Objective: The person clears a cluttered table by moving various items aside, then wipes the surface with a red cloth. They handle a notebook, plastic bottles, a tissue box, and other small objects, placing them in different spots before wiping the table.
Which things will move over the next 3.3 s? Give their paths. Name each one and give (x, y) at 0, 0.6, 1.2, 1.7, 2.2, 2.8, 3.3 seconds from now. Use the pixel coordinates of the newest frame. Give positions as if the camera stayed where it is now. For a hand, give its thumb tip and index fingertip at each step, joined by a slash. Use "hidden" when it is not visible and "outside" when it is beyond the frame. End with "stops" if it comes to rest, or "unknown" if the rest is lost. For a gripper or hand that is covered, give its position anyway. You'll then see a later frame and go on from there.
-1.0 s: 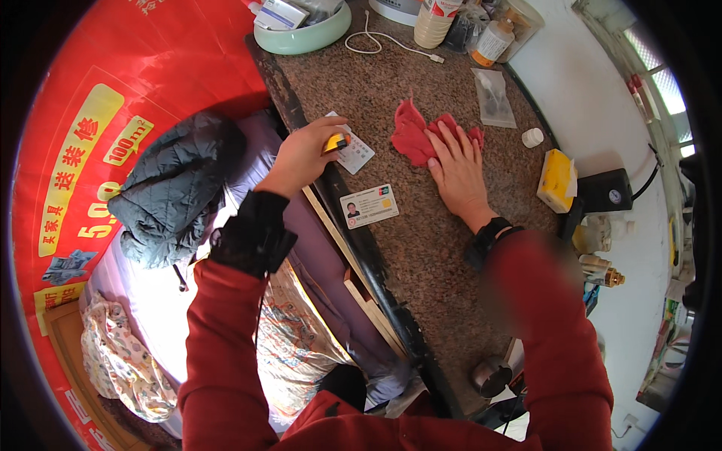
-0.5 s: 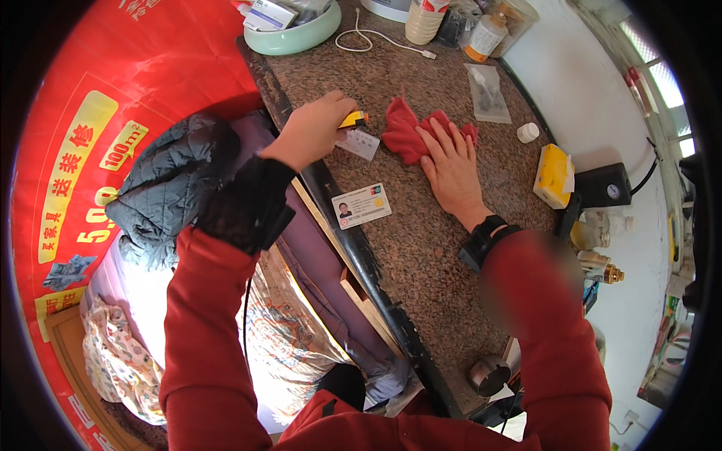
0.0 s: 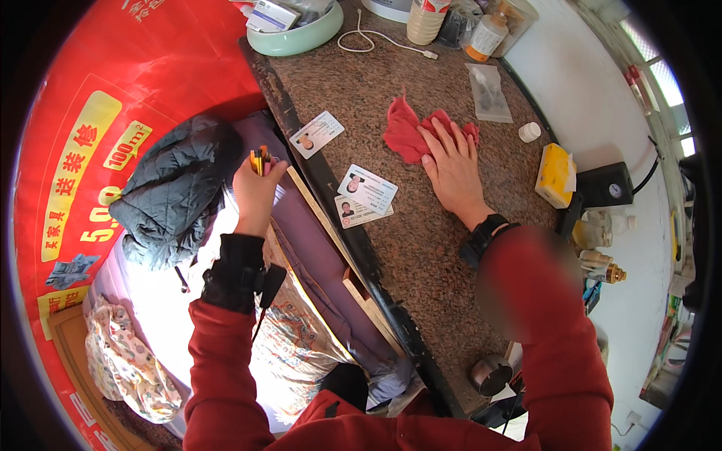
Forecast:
bunch of colorful lighters: (261, 161) (263, 143) (355, 179) (289, 147) (278, 174) (344, 207) (346, 210)
pale blue photo ID card: (317, 134) (302, 139) (339, 146) stops
pale blue photo ID card: (368, 188) (368, 188) (373, 190) (330, 159) (326, 183) (347, 174) (347, 174)
left hand: (289, 163)/(275, 164) (292, 147)/(282, 151) (352, 197)/(359, 170) (320, 167)/(304, 152) (305, 185)/(294, 181) (356, 225)/(345, 199) (357, 227)/(342, 203)

